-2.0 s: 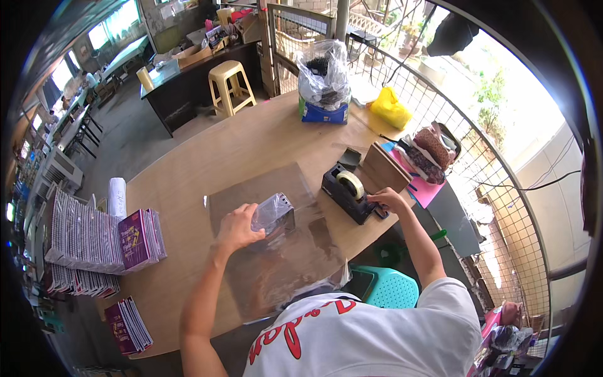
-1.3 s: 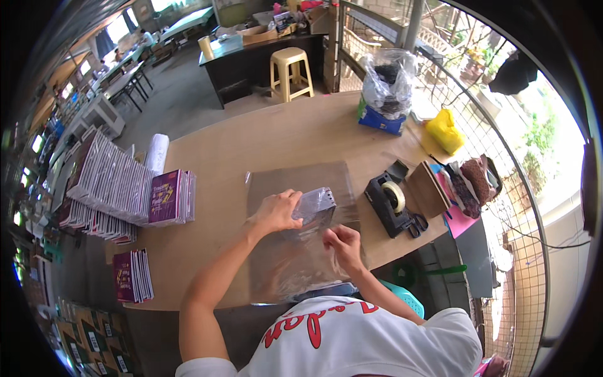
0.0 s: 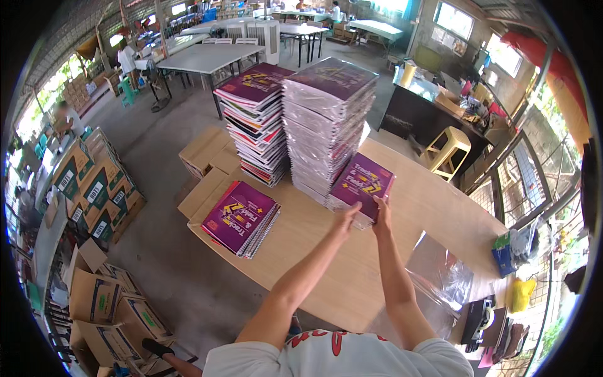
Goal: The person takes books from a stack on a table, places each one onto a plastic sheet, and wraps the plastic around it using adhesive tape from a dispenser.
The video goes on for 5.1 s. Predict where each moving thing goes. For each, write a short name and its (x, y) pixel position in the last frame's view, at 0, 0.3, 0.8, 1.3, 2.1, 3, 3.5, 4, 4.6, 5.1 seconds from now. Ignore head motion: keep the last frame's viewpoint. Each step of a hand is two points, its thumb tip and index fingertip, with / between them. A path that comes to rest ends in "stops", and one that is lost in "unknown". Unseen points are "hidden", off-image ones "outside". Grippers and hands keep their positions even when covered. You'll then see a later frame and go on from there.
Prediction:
stack of spiral notebooks with purple front and dark back: (240, 218) (240, 218) (234, 217) (255, 218) (438, 298) (438, 301) (446, 301) (435, 305) (437, 300) (431, 298)
left hand: (355, 201)/(351, 203) (371, 196)/(366, 197) (222, 202)/(216, 201) (255, 216)/(246, 212) (439, 306)/(433, 275) (433, 312)/(428, 284) (435, 310)/(430, 286) (431, 315)/(427, 286) (426, 307)/(422, 311) (419, 308)/(417, 312)
right hand: (377, 195)/(382, 186) (382, 189)/(382, 181) (275, 221)/(279, 229) (269, 217)/(261, 217) (444, 311)/(456, 293) (435, 319)/(448, 300) (444, 320)/(475, 290) (434, 314)/(434, 308) (446, 280)/(447, 281) (433, 283)/(439, 280)

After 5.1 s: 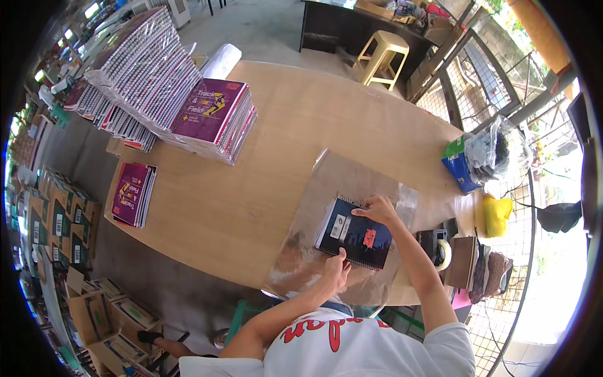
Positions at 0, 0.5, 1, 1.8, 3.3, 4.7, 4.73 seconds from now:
clear plastic wrapping sheet: (344, 231) (344, 231) (352, 249) (357, 229) (354, 218) (357, 222) (357, 223)
left hand: (342, 246)/(345, 251) (316, 292)/(316, 288) (323, 282)/(329, 281) (358, 278)/(370, 256) (352, 279)/(365, 262) (356, 218)/(349, 221) (357, 217)/(351, 221)
right hand: (353, 215)/(365, 208) (356, 280)/(359, 272) (363, 296)/(365, 286) (391, 215)/(395, 215) (374, 180)/(375, 177) (392, 188)/(393, 181) (399, 175)/(401, 167)

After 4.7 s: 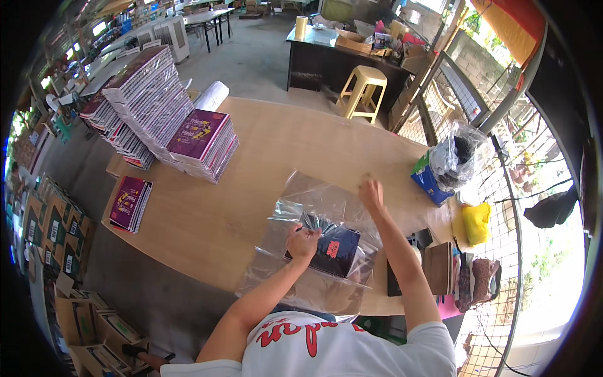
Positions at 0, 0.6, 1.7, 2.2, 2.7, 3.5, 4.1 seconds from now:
left hand: (319, 229)/(314, 234) (300, 227)/(290, 225) (317, 286)/(326, 258) (319, 271)/(314, 242) (302, 270)/(308, 247) (298, 268)/(306, 248) (307, 271)/(313, 252)
right hand: (354, 187)/(355, 179) (350, 248)/(355, 229) (323, 249)/(318, 242) (315, 254)/(313, 250) (308, 271)/(316, 249) (409, 291)/(405, 297) (315, 257)/(346, 235)

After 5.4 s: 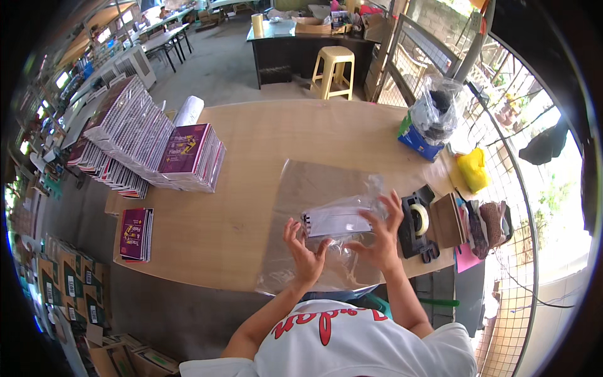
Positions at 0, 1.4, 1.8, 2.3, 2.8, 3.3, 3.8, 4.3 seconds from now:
left hand: (332, 240)/(299, 222) (316, 263)/(339, 229) (315, 263)/(342, 232) (325, 258)/(338, 221) (321, 250)/(338, 219) (321, 253)/(336, 222) (320, 250)/(334, 217) (315, 251)/(332, 219)
right hand: (348, 240)/(362, 208) (376, 215)/(375, 214) (347, 220)/(344, 213) (336, 218)/(350, 163) (357, 252)/(368, 227) (362, 284)/(356, 268) (327, 301)/(329, 298) (381, 173)/(385, 173)

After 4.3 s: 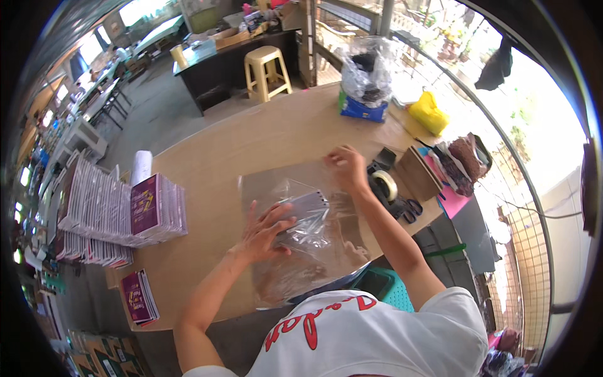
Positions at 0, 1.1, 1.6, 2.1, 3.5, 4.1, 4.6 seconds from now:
left hand: (291, 256)/(293, 220) (292, 253)/(297, 219) (297, 244)/(300, 218) (289, 173)/(267, 140) (311, 229)/(285, 210) (291, 207)/(276, 199) (291, 215)/(289, 213)
right hand: (326, 158)/(330, 156) (331, 198)/(339, 160) (308, 208)/(312, 153) (330, 215)/(327, 189) (320, 218)/(322, 202) (314, 199)/(317, 190) (309, 210)/(301, 197)

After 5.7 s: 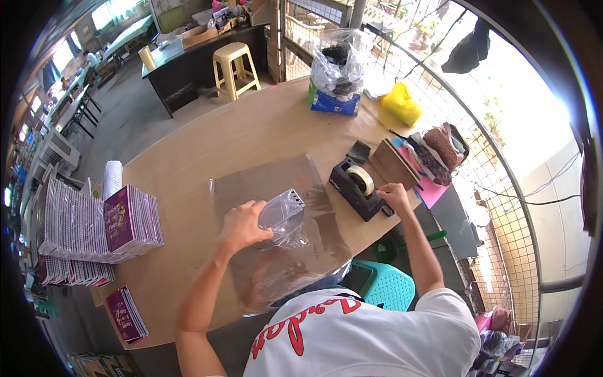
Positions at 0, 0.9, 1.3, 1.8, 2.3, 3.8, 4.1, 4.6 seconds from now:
stack of spiral notebooks with purple front and dark back: (280, 216) (274, 214) (270, 215) (278, 234) (271, 236) (275, 236) (271, 238) (268, 233)
clear plastic wrapping sheet: (281, 219) (275, 217) (271, 217) (278, 234) (271, 235) (274, 236) (271, 238) (268, 233)
left hand: (270, 231)/(264, 205) (266, 231)/(260, 206) (289, 222)/(274, 198) (280, 255)/(239, 222) (260, 261)/(228, 243) (269, 279)/(284, 242) (267, 281)/(283, 243) (291, 280)/(288, 247)
right hand: (376, 195)/(378, 193) (281, 229)/(283, 234) (277, 258)/(281, 261) (297, 251)/(291, 217) (301, 240)/(296, 232) (299, 225)/(296, 221) (276, 235)/(271, 233) (273, 230)/(256, 189)

